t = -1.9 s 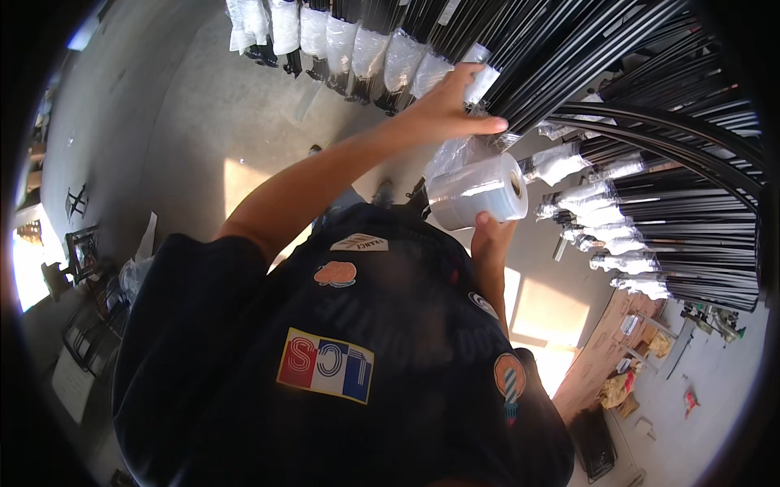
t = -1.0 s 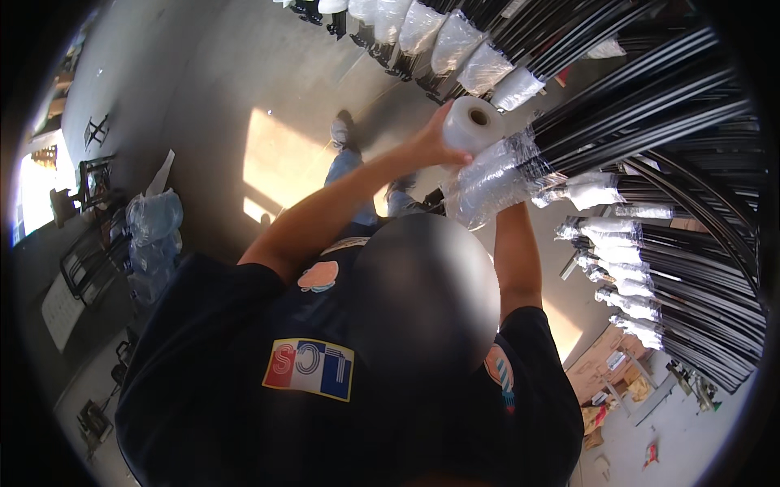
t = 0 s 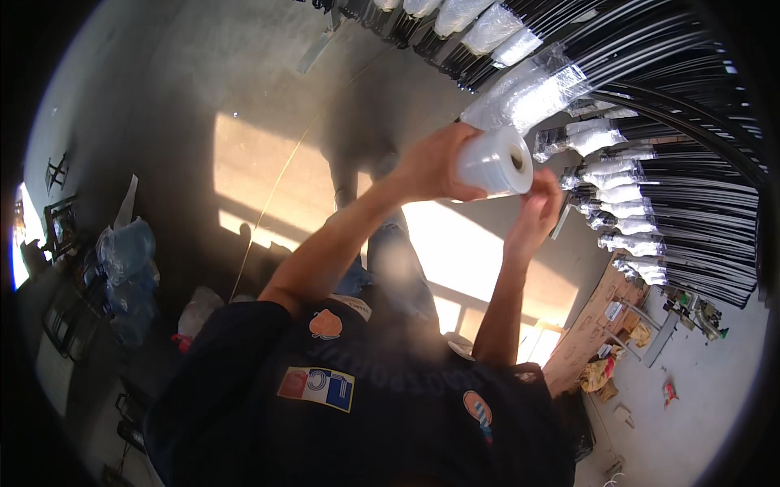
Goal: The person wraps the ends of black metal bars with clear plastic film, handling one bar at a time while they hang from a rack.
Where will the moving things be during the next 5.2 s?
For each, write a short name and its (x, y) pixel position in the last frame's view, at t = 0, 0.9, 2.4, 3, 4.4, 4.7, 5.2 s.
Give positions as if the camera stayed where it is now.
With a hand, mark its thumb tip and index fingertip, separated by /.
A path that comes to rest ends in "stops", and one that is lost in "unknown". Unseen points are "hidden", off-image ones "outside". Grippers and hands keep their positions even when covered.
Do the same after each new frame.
roll of clear plastic film: (495, 162) (534, 209) (459, 178) (484, 216) (437, 190) (467, 211) (440, 211)
bundle of black metal bars: (567, 71) (567, 90) (558, 97) (563, 103) (537, 97) (537, 97) (574, 155)
left hand: (483, 193)/(478, 131) (542, 130)/(521, 78) (463, 205)/(440, 155) (508, 171)/(504, 117) (449, 217)/(415, 167) (457, 228)/(446, 187) (498, 214)/(500, 175)
right hand: (531, 192)/(546, 171) (532, 220)/(550, 196) (475, 193)/(493, 180) (473, 228)/(509, 200) (464, 193)/(480, 164) (441, 240)/(463, 203) (525, 209)/(525, 191)

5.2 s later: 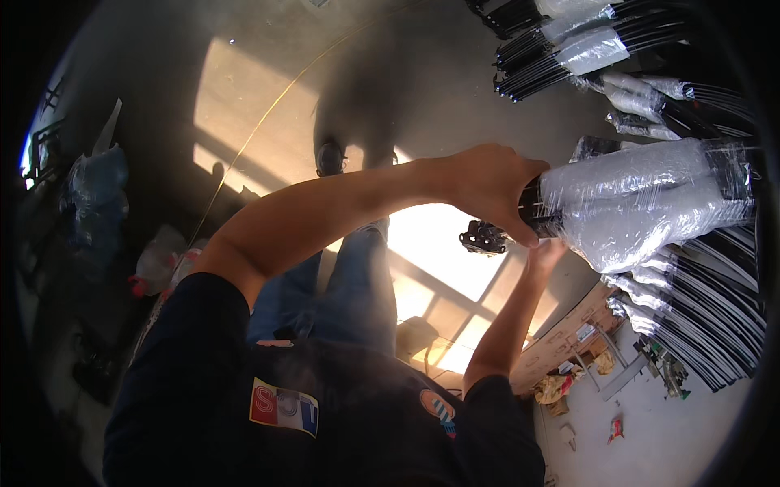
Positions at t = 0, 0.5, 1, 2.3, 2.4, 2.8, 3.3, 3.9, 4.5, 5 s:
roll of clear plastic film: (440, 209) (413, 198) (420, 234) (398, 122) (415, 73) (503, 98) (516, 95) (431, 203) (350, 120) (312, 74)
bundle of black metal bars: (652, 197) (623, 155) (621, 159) (622, 144) (625, 149) (625, 149) (639, 146) (569, 122) (564, 33) (564, 33)
left hand: (523, 241)/(539, 183) (499, 201)/(501, 175) (504, 206)/(506, 174) (412, 164)/(379, 81) (430, 121)/(397, 38) (484, 130)/(497, 56) (507, 185)/(520, 108) (509, 164)/(507, 107) (346, 171)/(344, 97) (304, 87)/(294, 45)
right hand: (549, 232)/(553, 207) (463, 172)/(405, 165) (474, 251)/(426, 216) (429, 137)/(401, 105) (431, 131)/(417, 97) (478, 133)/(506, 112) (510, 132)/(531, 116) (387, 223)/(466, 194) (483, 124)/(458, 112) (409, 65)/(380, 61)

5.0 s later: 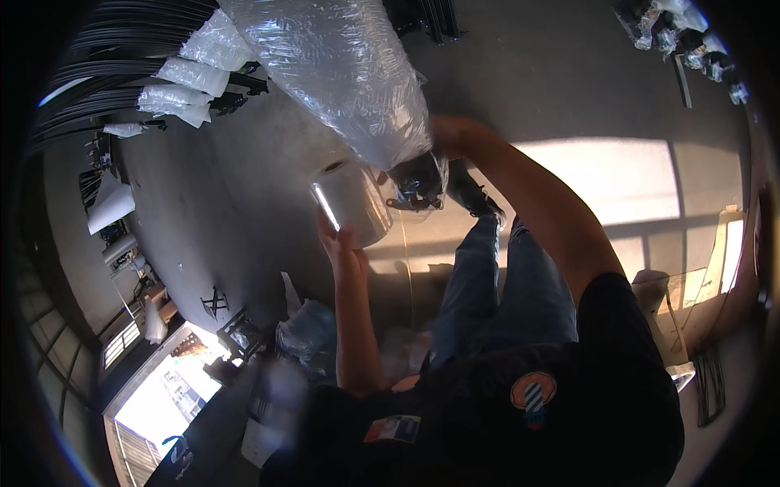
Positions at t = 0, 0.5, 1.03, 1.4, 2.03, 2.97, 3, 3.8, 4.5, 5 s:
roll of clear plastic film: (351, 203) (419, 91) (471, 134) (509, 227) (496, 240) (343, 229) (333, 227) (474, 70) (559, 263) (558, 135)
bundle of black metal bars: (335, 67) (335, 67) (306, 41) (338, 20) (379, 29) (385, 24) (385, 24) (393, 0) outside outside
left hand: (349, 221)/(328, 196) (390, 194)/(420, 176) (388, 180)/(402, 164) (417, 178)/(418, 155) (434, 177)/(443, 163) (340, 251)/(321, 221) (338, 249)/(308, 221) (462, 158)/(399, 137) (489, 144)/(482, 107) (525, 122)/(491, 63)
right hand: (389, 134)/(378, 149) (405, 112)/(429, 74) (459, 127)/(480, 99) (543, 231)/(510, 181) (538, 256)/(504, 195) (371, 139)/(356, 165) (369, 142)/(354, 168) (452, 94)/(470, 54) (553, 243)/(488, 257) (598, 161)/(554, 107)

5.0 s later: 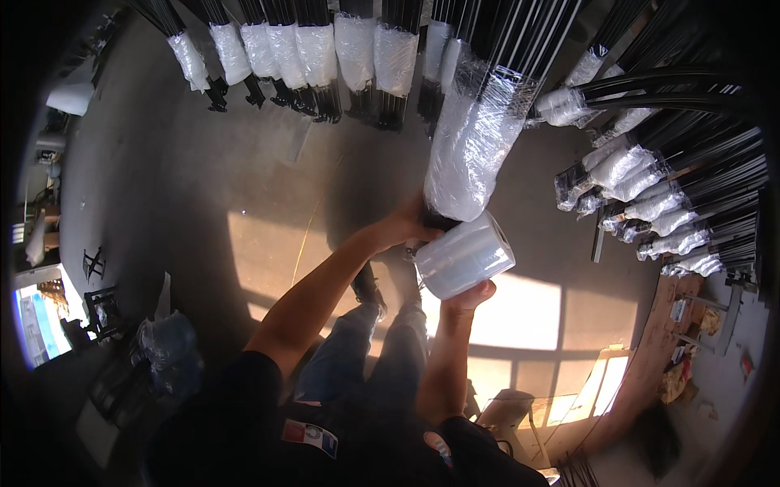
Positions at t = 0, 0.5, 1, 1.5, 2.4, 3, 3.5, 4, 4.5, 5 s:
roll of clear plastic film: (464, 256) (580, 273) (631, 284) (562, 162) outside (449, 34) (415, 34) (404, 37) (422, 44) (457, 65)
bundle of black metal bars: (490, 103) (527, 91) (500, 29) outside stops
left hand: (445, 239)/(442, 188) (452, 177)/(478, 182) (476, 189)/(476, 174) unknown
right hand: (487, 281)/(470, 236) (596, 304)/(585, 235) (659, 323)/(624, 213) (651, 245)/(552, 65) (482, 4)/outside (479, 32)/(461, 20) (437, 18)/(427, 11) (442, 26)/(413, 12) (459, 34)/(422, 17) (499, 63)/(456, 33)

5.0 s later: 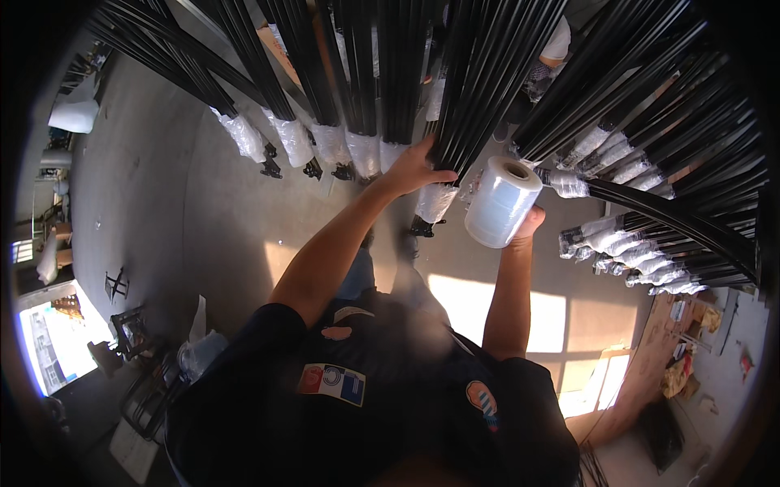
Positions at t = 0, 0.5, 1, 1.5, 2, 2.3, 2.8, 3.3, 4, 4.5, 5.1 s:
roll of clear plastic film: (502, 202) (490, 175) (493, 156) (495, 152) (502, 158) (510, 184) (463, 254) (459, 259) (455, 258) (435, 255) (451, 147)
bundle of black metal bars: (475, 110) (468, 113) (463, 115) (465, 123) (472, 127) (474, 118) (501, 153) (506, 138) (508, 150) (504, 145) (508, 134)
left hand: (453, 179)/(446, 135) (447, 141)/(450, 142) (442, 124)/(456, 130) (435, 136)/(440, 130) (428, 141)/(430, 147) (425, 145)/(429, 148) (436, 227)/(440, 219) (455, 299)/(443, 227) (456, 301)/(440, 227) (448, 285)/(398, 231) (462, 176)/(433, 145)
right hand: (532, 209)/(501, 165) (510, 181)/(496, 147) (473, 162)/(499, 143) (469, 160)/(506, 140) (477, 170)/(510, 136) (515, 200)/(517, 154) (461, 282)/(483, 223) (463, 296)/(486, 245) (514, 188)/(441, 170) (485, 217)/(460, 184) (479, 201)/(468, 170)

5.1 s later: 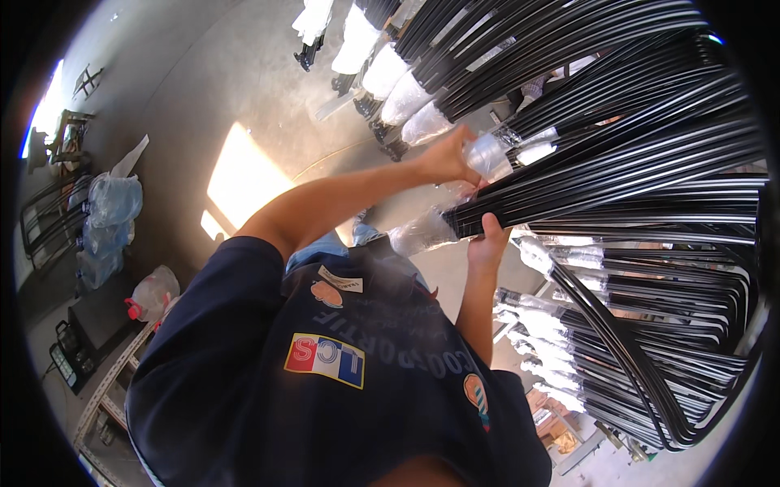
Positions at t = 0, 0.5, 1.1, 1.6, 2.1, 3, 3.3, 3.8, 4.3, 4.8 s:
roll of clear plastic film: (487, 156) (508, 189) (529, 228) (462, 292) (422, 225) (405, 131) (475, 155) (506, 216) (396, 250) (371, 242)
bundle of black metal bars: (555, 183) (550, 178) (563, 187) (560, 185) (541, 167) (539, 170) (555, 173) (554, 167) (528, 175) (528, 175)
left hand: (481, 185)/(472, 143) (498, 210)/(523, 186) (477, 220)/(515, 193) (502, 220)/(515, 185) (408, 226)/(434, 173) (394, 125)/(412, 118) (460, 172)/(483, 151) (454, 193)/(499, 182) (443, 186)/(463, 168) (342, 260)/(378, 218)
right hand: (488, 214)/(491, 184) (482, 205)/(508, 191) (512, 221)/(543, 219) (443, 305)/(485, 268) (394, 232)/(452, 213) (466, 206)/(457, 159) (480, 206)/(474, 185) (497, 193)/(508, 192) (370, 260)/(417, 243) (341, 250)/(399, 238)

